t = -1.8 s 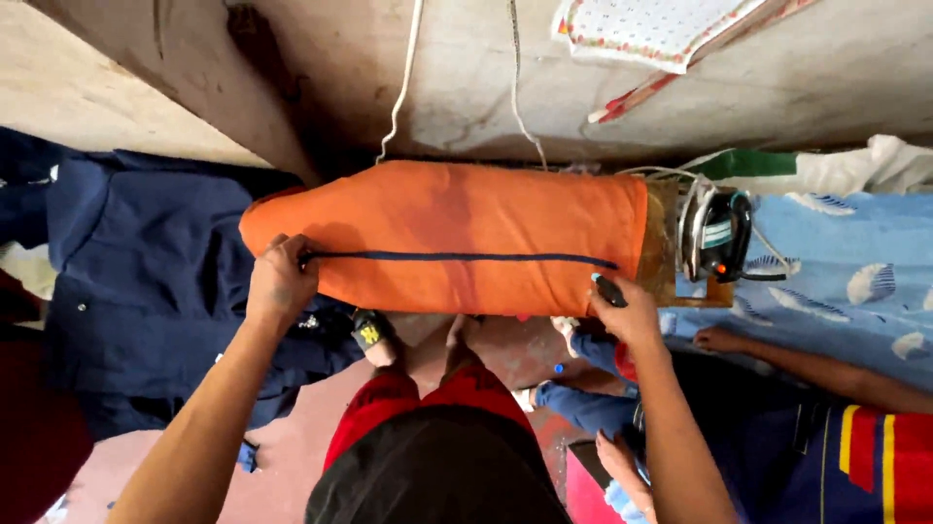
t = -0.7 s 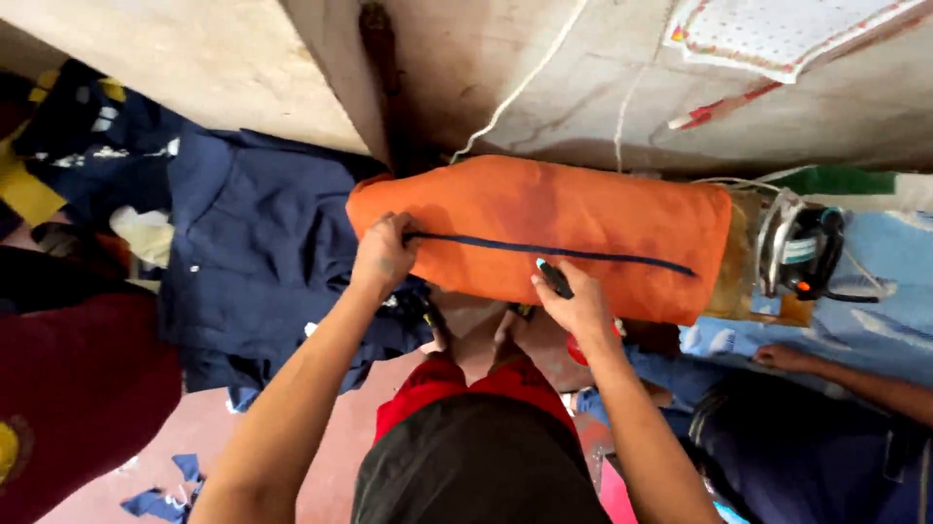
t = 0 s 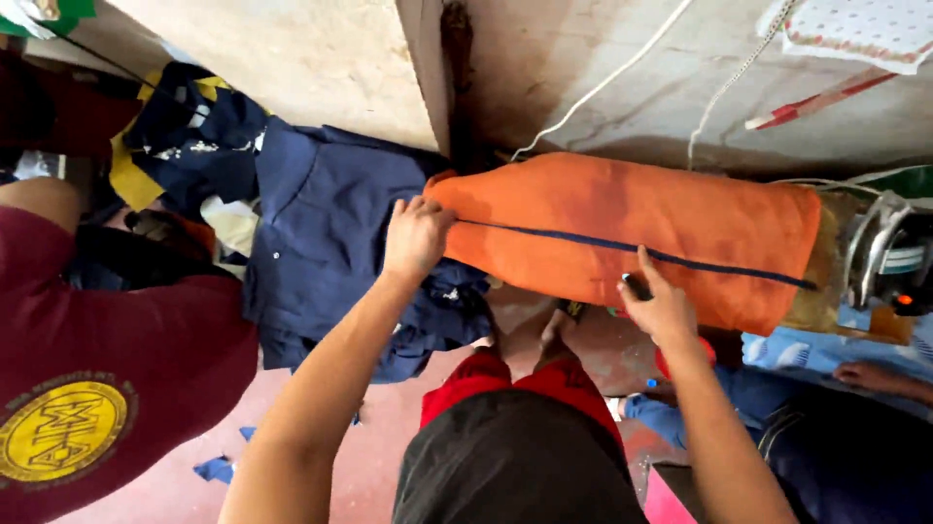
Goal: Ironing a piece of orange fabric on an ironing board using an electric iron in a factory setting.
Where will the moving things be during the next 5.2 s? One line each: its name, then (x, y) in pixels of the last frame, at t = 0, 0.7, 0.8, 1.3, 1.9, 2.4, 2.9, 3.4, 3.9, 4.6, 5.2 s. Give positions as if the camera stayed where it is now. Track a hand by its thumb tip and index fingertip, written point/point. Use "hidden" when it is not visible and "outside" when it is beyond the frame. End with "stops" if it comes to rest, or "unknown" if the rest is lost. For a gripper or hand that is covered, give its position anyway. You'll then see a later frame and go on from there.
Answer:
navy fabric strip: (620, 246) (606, 244) (608, 244) (602, 247) (600, 247) (610, 243) (624, 248) (612, 242) (614, 244) (580, 250) (610, 251)
black thread snips: (636, 287) (629, 272) (613, 270) (527, 260) (552, 267) (670, 307) (765, 327) (868, 332) (839, 342) (877, 324) (877, 324)
left hand: (455, 222)/(453, 223) (455, 263)/(456, 215) (456, 263)/(455, 215) (455, 262)/(435, 209) (442, 256)/(418, 216) (508, 244)/(499, 233) (500, 239)/(487, 230) (669, 275)/(679, 256) (696, 266)/(685, 265) (683, 236)/(670, 233) (691, 246)/(685, 235)
right hand: (620, 288)/(639, 249) (608, 270)/(625, 272) (592, 269)/(609, 274) (510, 265)/(528, 262) (532, 272)/(551, 272) (650, 301)/(664, 313) (743, 316)/(754, 330) (844, 317)/(857, 323) (817, 338)/(844, 337) (764, 266)/(767, 263) (790, 266)/(796, 260)

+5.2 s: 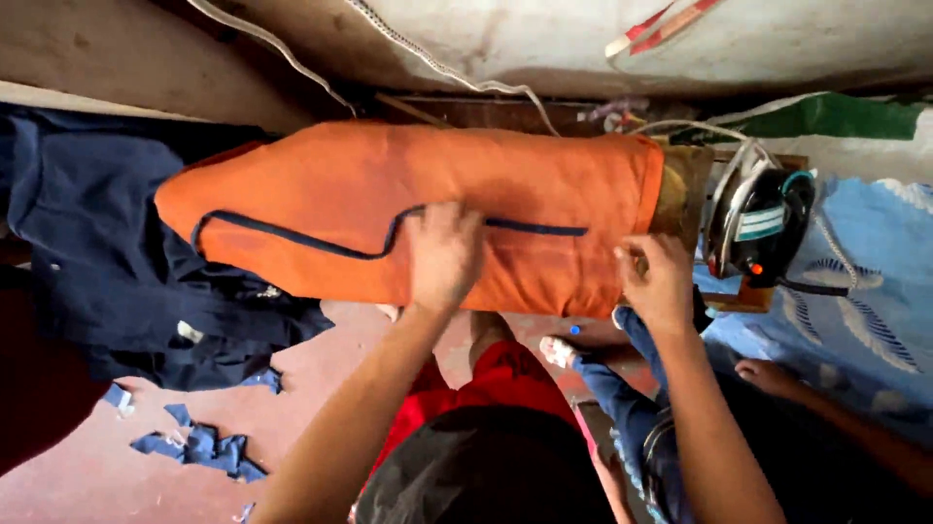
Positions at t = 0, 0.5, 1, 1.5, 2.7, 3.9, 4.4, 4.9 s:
electric iron: (758, 220) (758, 220) (758, 220) (759, 218) (631, 238) (629, 239) (625, 238) (616, 237)
left hand: (487, 236)/(479, 223) (565, 230)/(562, 226) (572, 227)/(565, 228) (555, 227)/(541, 229) (546, 225)/(534, 217) (542, 226)/(525, 220) (541, 220)/(523, 214) (530, 223)/(518, 218)
right hand: (613, 248)/(620, 241) (575, 235)/(584, 228) (578, 236)/(579, 231) (769, 217)/(800, 217) (615, 254)/(662, 256) (611, 253)/(617, 220) (607, 255)/(615, 221) (601, 255)/(604, 224)

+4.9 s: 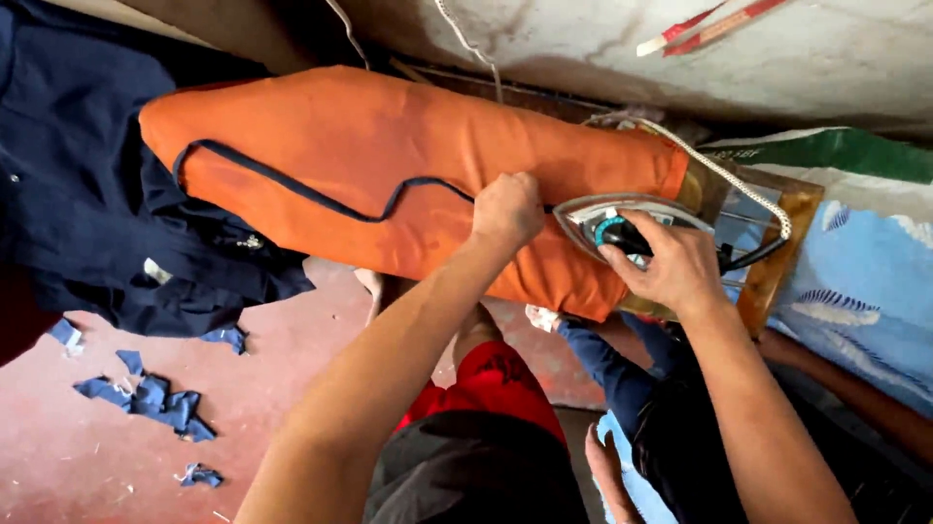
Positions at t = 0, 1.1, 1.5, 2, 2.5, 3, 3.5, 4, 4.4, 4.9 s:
navy fabric strip: (386, 215) (385, 216) (384, 217) (384, 218) (372, 238) (372, 242) (371, 245) stops
electric iron: (630, 233) (612, 234) (602, 232) (598, 229) (587, 230) (576, 229) (574, 228) (567, 227) (560, 233) (545, 227)
left hand: (537, 208)/(526, 202) (517, 212)/(510, 203) (509, 209)/(500, 209) (503, 210)/(492, 208) (490, 209)/(479, 204) (482, 209)/(478, 210) (484, 211)/(483, 213) (475, 208)/(473, 207) (459, 209)/(463, 210) (444, 205)/(452, 207)
right hand: (611, 250)/(618, 218) (587, 251)/(596, 217) (575, 249)/(585, 214) (572, 246)/(581, 210) (561, 249)/(570, 213) (551, 247)/(560, 211) (548, 246)/(558, 208) (542, 246)/(551, 210) (531, 248)/(543, 210) (519, 245)/(527, 206)

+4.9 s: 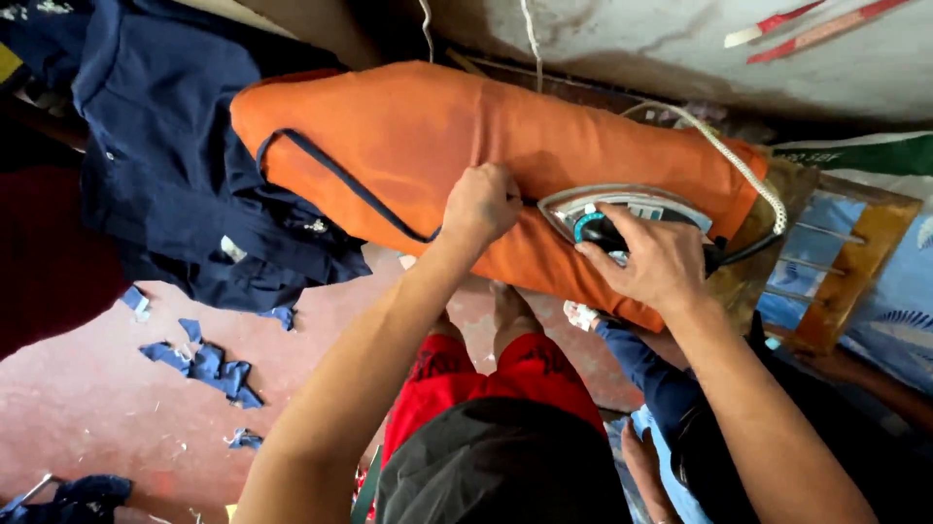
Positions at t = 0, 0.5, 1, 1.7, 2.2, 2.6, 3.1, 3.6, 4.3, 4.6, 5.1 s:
navy fabric strip: (429, 239) (408, 227) (411, 227) (402, 222) (393, 216) (381, 212) (364, 198) (368, 201) (350, 188) (354, 191) (343, 183)
electric iron: (620, 229) (611, 227) (601, 225) (586, 225) (577, 223) (575, 220) (563, 219) (548, 216) (531, 210) (519, 211) (512, 208)
left hand: (508, 200)/(515, 202) (497, 197)/(501, 198) (499, 199)/(501, 201) (486, 191)/(488, 197) (480, 188)/(481, 193) (471, 186)/(472, 191) (459, 183)/(458, 188) (445, 181)/(450, 189) (424, 182)/(430, 192) (420, 181)/(426, 190) (410, 175)/(415, 182)
right hand: (588, 244)/(600, 206) (582, 245)/(595, 206) (572, 241)/(585, 204) (556, 242)/(570, 203) (547, 236)/(558, 200) (544, 235)/(555, 199) (531, 231)/(549, 195) (512, 228)/(532, 190) (496, 225)/(520, 188) (486, 224)/(508, 188) (480, 220)/(503, 185)

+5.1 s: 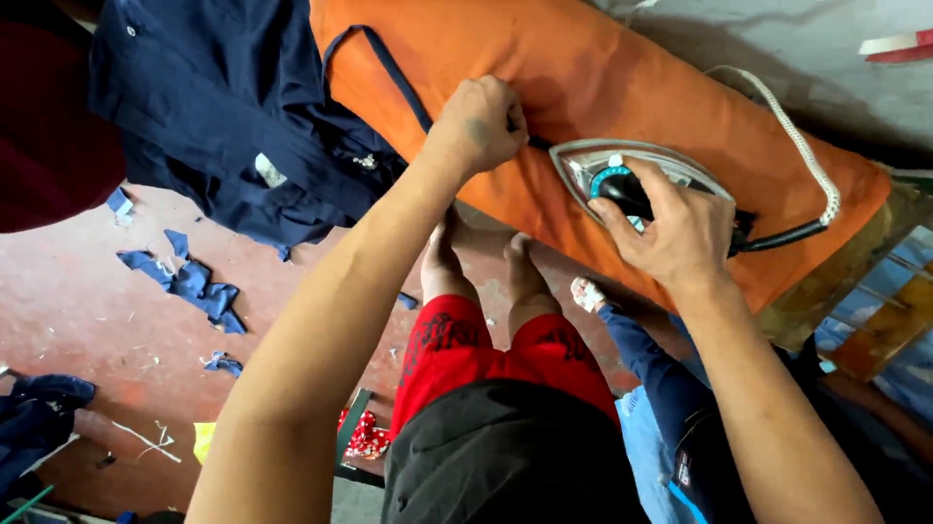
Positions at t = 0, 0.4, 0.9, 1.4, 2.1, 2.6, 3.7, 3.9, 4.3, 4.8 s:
navy fabric strip: (426, 122) (423, 117) (528, 134) (508, 124) (510, 128) (507, 125) (494, 112) (487, 111) (492, 116) (487, 110)
electric iron: (637, 189) (628, 183) (627, 178) (614, 175) (613, 175) (606, 174) (578, 158) (576, 156) (589, 164) (577, 153)
left hand: (503, 127)/(507, 136) (502, 126)/(511, 137) (492, 120)/(500, 127) (468, 112)/(480, 120) (474, 120)/(479, 120) (473, 109)/(475, 118) (488, 102)/(468, 106) (464, 101)/(461, 106) (466, 97)/(455, 103) (465, 96)/(453, 102)
right hand: (597, 196)/(629, 160) (588, 188)/(619, 153) (586, 184)/(619, 150) (573, 181)/(601, 147) (571, 180)/(604, 147) (567, 178)/(600, 144) (539, 161)/(572, 125) (534, 160)/(567, 125) (549, 169)/(586, 137) (536, 156)/(572, 123)

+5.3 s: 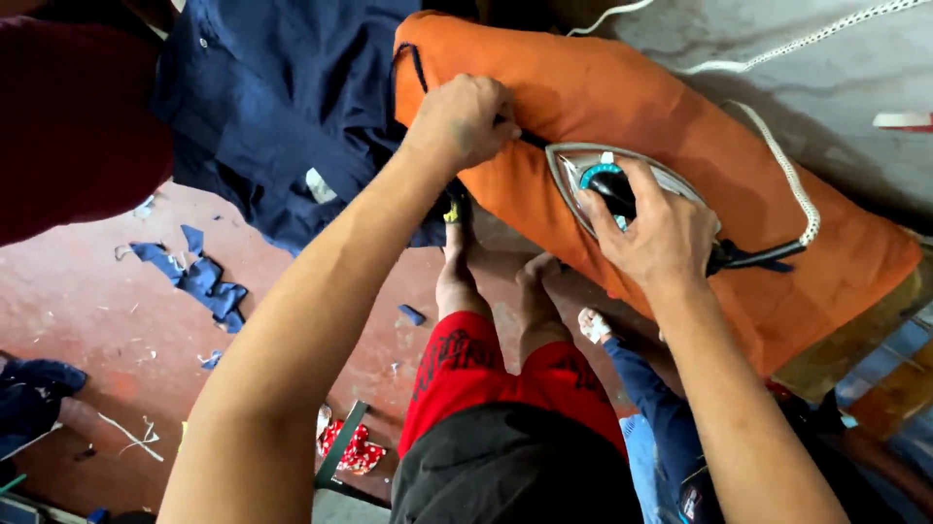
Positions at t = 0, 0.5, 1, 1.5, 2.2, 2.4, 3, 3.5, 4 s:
navy fabric strip: (534, 140) (529, 135) (518, 132) (543, 149) (555, 159) (578, 176) (589, 185) (568, 169) (540, 154)
electric iron: (625, 194) (622, 187) (605, 186) (644, 213) (658, 229) (695, 254) (700, 249) (667, 222) (631, 199)
left hand: (512, 129)/(504, 129) (512, 119)/(497, 127) (498, 115)/(487, 118) (495, 117)/(487, 121) (490, 120)/(481, 123) (486, 121)/(483, 123) (522, 153)/(503, 144) (517, 144)/(504, 139) (516, 142)/(506, 141)
right hand: (587, 192)/(621, 165) (582, 187)/(615, 159) (567, 183)/(599, 154) (611, 214)/(645, 189) (620, 234)/(653, 206) (664, 254)/(694, 227) (670, 249)/(701, 222) (629, 218)/(663, 192) (592, 197)/(623, 169)

